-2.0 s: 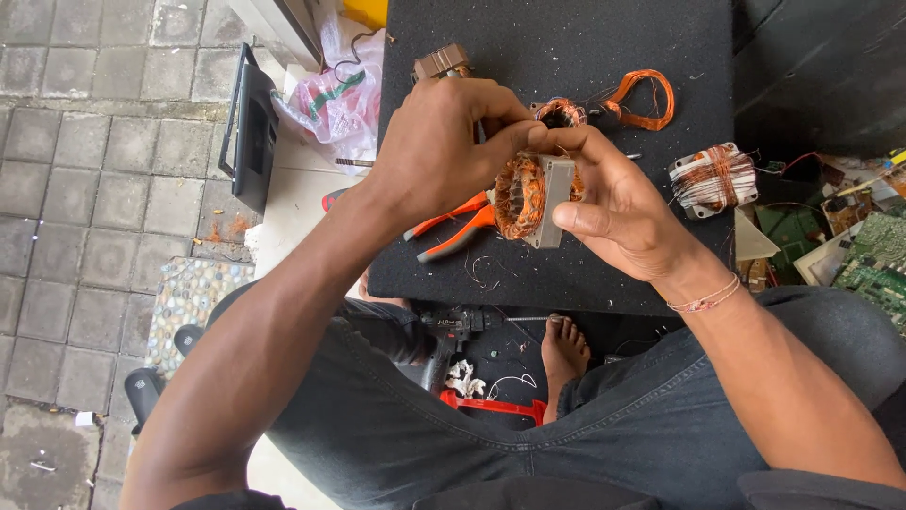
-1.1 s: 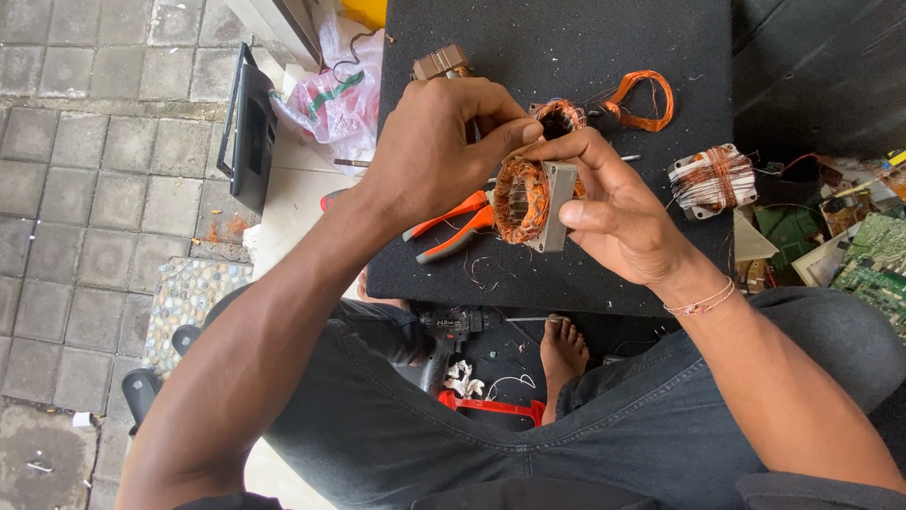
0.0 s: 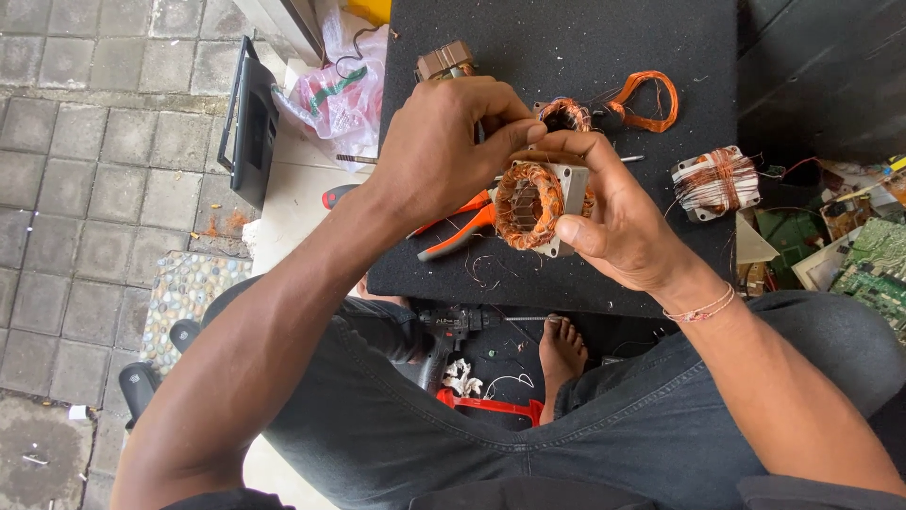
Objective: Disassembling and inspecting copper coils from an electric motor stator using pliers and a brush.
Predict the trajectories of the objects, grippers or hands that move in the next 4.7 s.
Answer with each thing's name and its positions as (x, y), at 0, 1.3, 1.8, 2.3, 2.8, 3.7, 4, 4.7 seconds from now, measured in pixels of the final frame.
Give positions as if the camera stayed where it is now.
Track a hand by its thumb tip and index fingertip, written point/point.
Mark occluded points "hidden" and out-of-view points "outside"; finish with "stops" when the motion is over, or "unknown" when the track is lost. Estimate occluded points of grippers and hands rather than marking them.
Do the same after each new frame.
square steel motor stator with copper windings: (542, 207) (593, 136) (602, 129) (579, 133) (552, 174) (536, 191) (546, 187) (604, 109)
left hand: (538, 126)/(527, 138) (530, 178)/(517, 197) (548, 201)/(536, 213) (557, 197)/(550, 198) (546, 146)/(539, 140) (525, 106)/(497, 122) (531, 122)/(509, 141) (537, 156)/(518, 173)
right hand: (559, 224)/(537, 146) (614, 161)/(604, 90) (606, 152)/(622, 83) (566, 169)/(596, 98) (537, 201)/(548, 139) (556, 223)/(541, 135) (574, 218)/(553, 135) (624, 127)/(625, 88)

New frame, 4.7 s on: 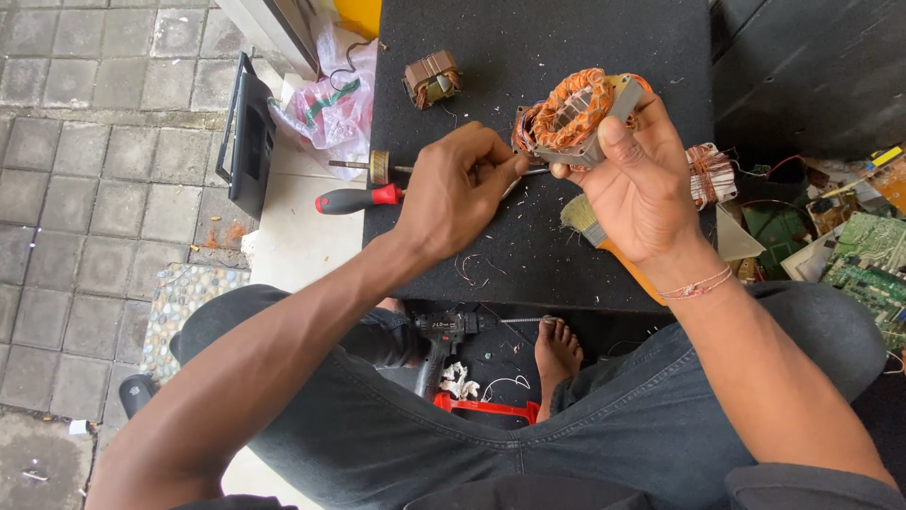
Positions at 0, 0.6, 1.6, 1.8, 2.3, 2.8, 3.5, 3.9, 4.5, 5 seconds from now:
square steel motor stator with copper windings: (585, 116) (564, 127) (520, 186) (531, 183) (617, 112) (621, 92) (646, 76) (636, 86) (569, 165) (520, 205)
left hand: (524, 163)/(506, 179) (531, 169)/(518, 171) (528, 130)/(505, 136) (526, 126)/(500, 137) (556, 118)/(527, 138) (555, 148)/(556, 148) (571, 136)/(561, 151) (612, 135)/(567, 149) (589, 118)/(564, 119) (588, 136)/(567, 83)
right hand: (603, 133)/(604, 96) (559, 162)/(574, 92) (542, 219)/(516, 139) (563, 211)/(522, 134) (663, 118)/(619, 82) (640, 108)/(647, 67) (607, 126)/(686, 39) (613, 136)/(667, 44) (554, 203)/(570, 119) (534, 231)/(514, 155)

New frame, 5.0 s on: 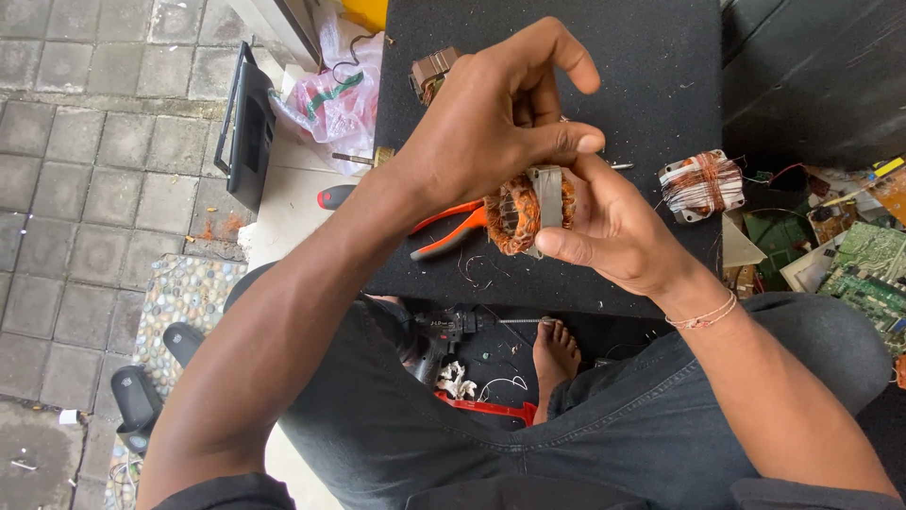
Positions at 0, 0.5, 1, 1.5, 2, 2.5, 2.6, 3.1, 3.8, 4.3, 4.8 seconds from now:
square steel motor stator with copper windings: (529, 210) (566, 182) (648, 133) (605, 132) (615, 116) (652, 83) (651, 86) (703, 60) (571, 157) (508, 205) (506, 225)
loose loop of copper wire: hidden hidden hidden hidden (539, 250) (558, 235) (561, 244) (557, 251) hidden hidden hidden
left hand: (601, 143)/(583, 89) (570, 113)/(547, 114) (562, 157)/(542, 163) (569, 192)/(560, 199) (577, 203)/(570, 195) (563, 209)/(580, 205) (572, 223)/(583, 217) (589, 261)/(588, 250) (531, 140)/(520, 155) (538, 81)/(519, 84) (567, 85)/(548, 100)
right hand: (543, 237)/(525, 159) (612, 201)/(557, 139) (704, 123)/(638, 107) (629, 132)/(626, 105) (598, 140)/(638, 74) (641, 102)/(690, 53) (639, 103)/(689, 55) (688, 75)/(742, 31) (553, 186)/(554, 118) (524, 217)/(503, 165) (527, 210)/(496, 182)

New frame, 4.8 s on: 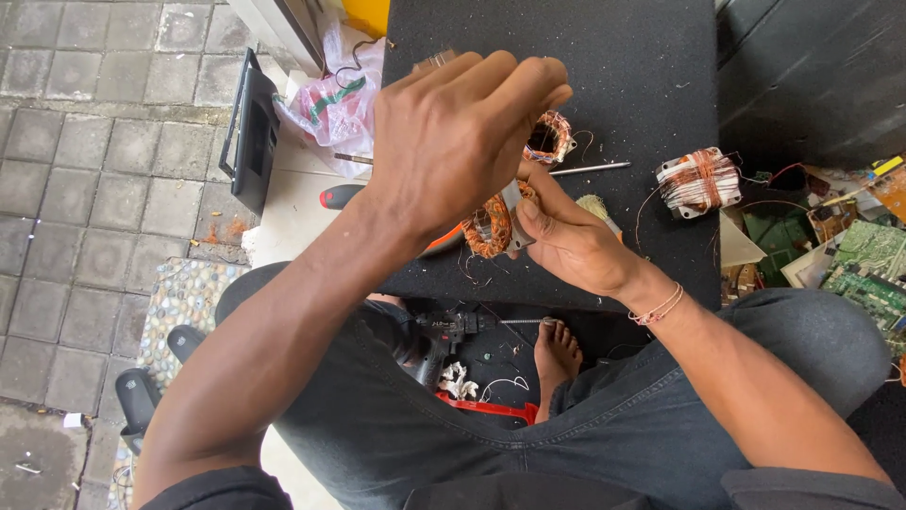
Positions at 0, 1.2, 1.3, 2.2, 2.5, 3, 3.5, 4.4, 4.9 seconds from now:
square steel motor stator with copper windings: (500, 220) (594, 130) (630, 106) (655, 87) (647, 99) (578, 128) (562, 150) (532, 193) (533, 189)
loose loop of copper wire: hidden hidden hidden (534, 181) (572, 233) (618, 165) (603, 126) (522, 117) (517, 113)
left hand: (555, 79)/(537, 94) (476, 139)/(468, 147) (467, 150)/(446, 173) (546, 194)/(531, 166) (559, 251)/(577, 220) (599, 195)/(626, 210) (616, 119)/(645, 93) (523, 64)/(528, 53) (502, 92)/(516, 45)
right hand: (520, 205)/(490, 177) (645, 125)/(595, 103) (682, 101)/(625, 80) (674, 90)/(677, 73) (671, 95)/(667, 86) (573, 143)/(595, 94) (540, 168)/(567, 106) (566, 199)/(532, 151) (562, 194)/(533, 145)

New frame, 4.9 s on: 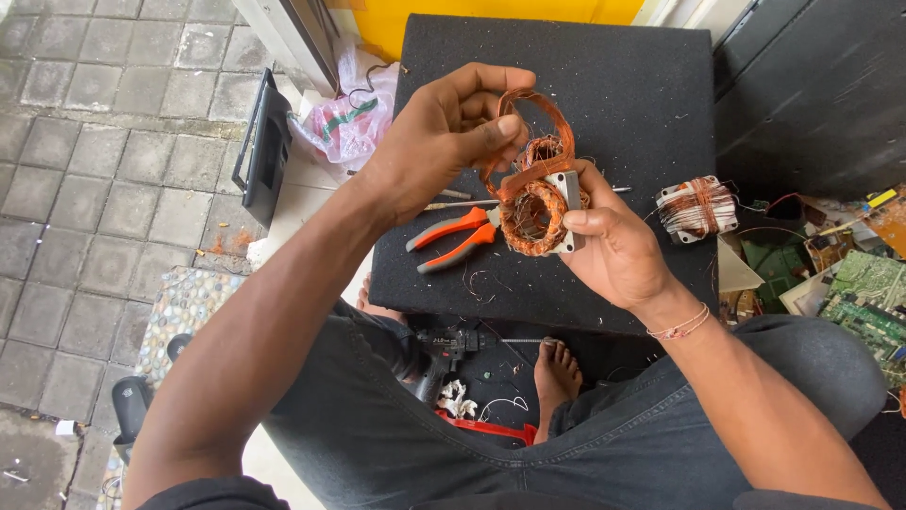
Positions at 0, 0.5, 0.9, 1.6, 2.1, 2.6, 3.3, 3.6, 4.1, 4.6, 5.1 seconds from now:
square steel motor stator with copper windings: (542, 214) (541, 214) (541, 223) (573, 195) (638, 165) (678, 132) (687, 127) (641, 168) (579, 247) (687, 135) (684, 131)
loose loop of copper wire: (529, 143) (526, 131) (493, 93) (398, 60) (391, 102) (421, 144) (404, 135) (382, 56) (370, 96) (454, 162) (468, 192)
left hand: (517, 125)/(531, 82) (520, 111)/(539, 70) (477, 64)/(479, 25) (393, 3)/(389, 28) (407, 102)/(397, 94) (414, 148)/(410, 149) (401, 136)/(406, 126) (372, 46)/(354, 36) (347, 80)/(369, 58) (417, 149)/(464, 151) (448, 180)/(470, 190)
right hand: (569, 219)/(543, 173) (572, 214)/(545, 172) (571, 224)/(537, 181) (612, 200)/(574, 157) (696, 170)/(642, 120) (735, 135)/(694, 94) (746, 131)/(690, 93) (698, 176)/(644, 122) (634, 238)/(550, 207) (742, 129)/(659, 109) (739, 127)/(666, 108)

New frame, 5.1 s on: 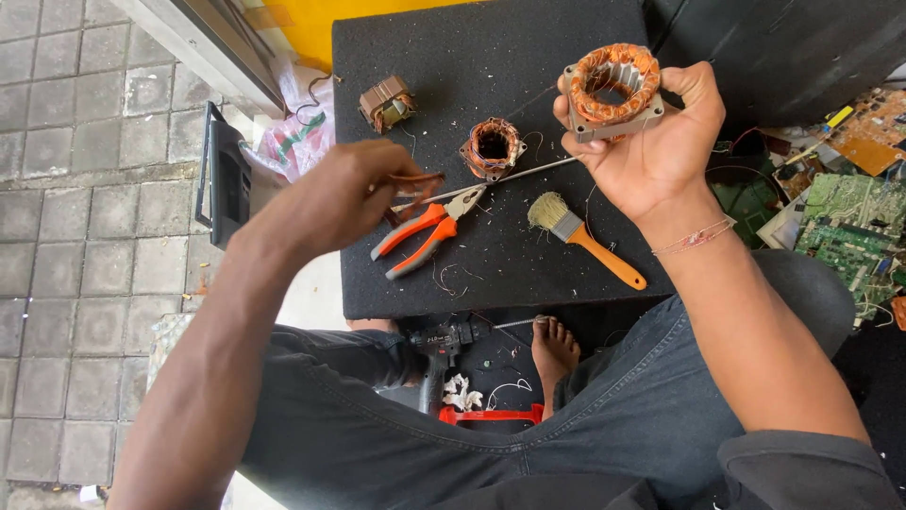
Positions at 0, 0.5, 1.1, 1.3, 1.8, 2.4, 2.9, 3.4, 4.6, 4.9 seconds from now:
square steel motor stator with copper windings: (613, 91) (609, 88) (524, 117) (502, 132) (486, 180) (485, 203) (507, 163) (495, 191) (600, 134) (581, 146)
loose loop of copper wire: (413, 191) (522, 232) (525, 198) (494, 178) (482, 146) (432, 190) (474, 153) (454, 140) (525, 156) (501, 160)
left hand: (391, 183)/(415, 189) (498, 236)/(505, 232) (494, 197)/(524, 202) (476, 164)/(485, 186) (473, 110)/(489, 157) (448, 123)/(438, 150) (449, 138)/(491, 186) (418, 102)/(430, 138) (496, 178)/(477, 103) (524, 180)/(517, 109)
right hand: (664, 77)/(593, 70) (639, 78)/(628, 77) (510, 147)/(535, 87) (489, 170)/(507, 108) (478, 196)/(483, 148) (489, 214)/(474, 165) (531, 169)/(516, 122) (523, 186)/(496, 147) (659, 120)/(591, 84) (641, 130)/(571, 94)

